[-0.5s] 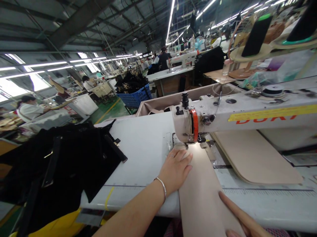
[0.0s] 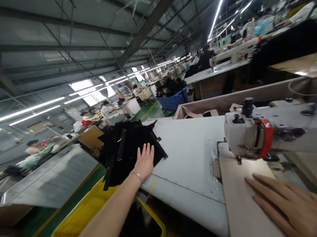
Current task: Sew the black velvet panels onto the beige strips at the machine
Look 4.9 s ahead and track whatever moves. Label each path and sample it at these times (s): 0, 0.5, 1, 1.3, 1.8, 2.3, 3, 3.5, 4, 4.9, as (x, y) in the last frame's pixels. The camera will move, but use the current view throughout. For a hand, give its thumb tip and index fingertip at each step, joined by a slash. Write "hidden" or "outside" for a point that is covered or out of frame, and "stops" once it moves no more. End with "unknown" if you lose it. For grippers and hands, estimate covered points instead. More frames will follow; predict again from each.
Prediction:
beige strip with black-striped face: (261, 217) (254, 206) (272, 230) (278, 235) outside outside (279, 227) (278, 223) (271, 196) (258, 167)
black velvet zipper panel: (148, 150) (153, 135) (207, 204) (218, 209) (224, 214) (225, 211) (220, 203) (222, 198) (219, 176) (214, 147)
left hand: (151, 161)/(156, 147) (153, 154)/(159, 144) (217, 162)/(216, 159) (234, 167)/(232, 165) (234, 162)/(234, 160) (239, 175)/(245, 173) outside (259, 230)/(267, 211) outside/(265, 234) (236, 181)/(247, 182)

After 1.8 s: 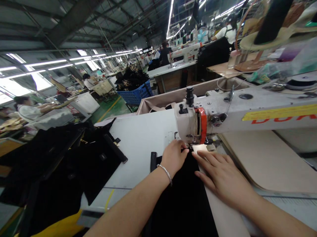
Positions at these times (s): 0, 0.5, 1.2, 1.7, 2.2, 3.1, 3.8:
beige strip with black-striped face: (215, 204) (216, 205) (214, 196) (214, 194) (209, 173) (201, 150) (198, 147)
black velvet zipper panel: (181, 201) (180, 199) (176, 194) (177, 189) (175, 168) (171, 139) (168, 128)
left hand: (186, 150)/(186, 148) (190, 161)/(194, 157) outside (203, 207)/(208, 186) (199, 219)/(207, 208) (188, 167)/(195, 165) (186, 151)/(190, 150)

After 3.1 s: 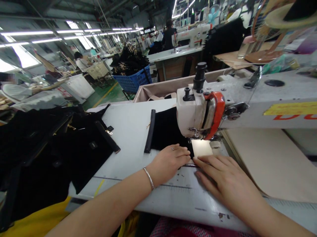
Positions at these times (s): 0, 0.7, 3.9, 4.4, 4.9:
black velvet zipper panel: (168, 132) (166, 119) hidden hidden hidden
beige strip with black-striped face: (277, 165) (277, 165) (205, 195) (201, 188) (198, 181)
black velvet zipper panel: (90, 153) (90, 153) (90, 153) (90, 153) (108, 134)
left hand: (184, 162)/(192, 160) (184, 145)/(188, 144) (190, 158)/(194, 149) (123, 155)/(132, 139) (85, 138)/(90, 137)
right hand: (201, 174)/(195, 162) (195, 159)/(193, 146) unknown

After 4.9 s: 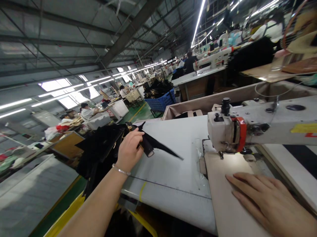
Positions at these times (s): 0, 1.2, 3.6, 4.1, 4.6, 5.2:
beige strip with black-striped face: (238, 197) (258, 226) (251, 199) (247, 188) (241, 171) (234, 160)
black velvet zipper panel: (154, 144) (211, 207) (209, 187) (204, 174) (202, 157) (198, 140)
left hand: (142, 145)/(146, 144) (215, 162)/(215, 160) (228, 184)/(233, 173) (233, 233)/(244, 233) (225, 200)/(236, 203) (219, 169)/(226, 170)
right hand: (235, 198)/(228, 181) (232, 184)/(227, 166) unknown

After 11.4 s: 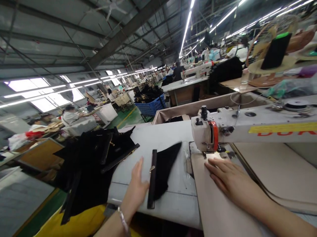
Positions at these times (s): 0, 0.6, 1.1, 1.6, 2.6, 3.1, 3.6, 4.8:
beige strip with black-striped face: (218, 197) (233, 211) (232, 210) (233, 210) (231, 200) (230, 201) (225, 187) (218, 166)
black velvet zipper panel: (163, 171) (194, 201) (196, 202) (196, 203) (193, 195) (196, 196) (192, 180) (187, 157)
left hand: (144, 174)/(140, 154) (195, 163)/(194, 159) (200, 161)/(202, 159) (204, 165)/(206, 163) outside (218, 207)/(222, 187) (218, 214)/(221, 196) (209, 192)/(215, 193)

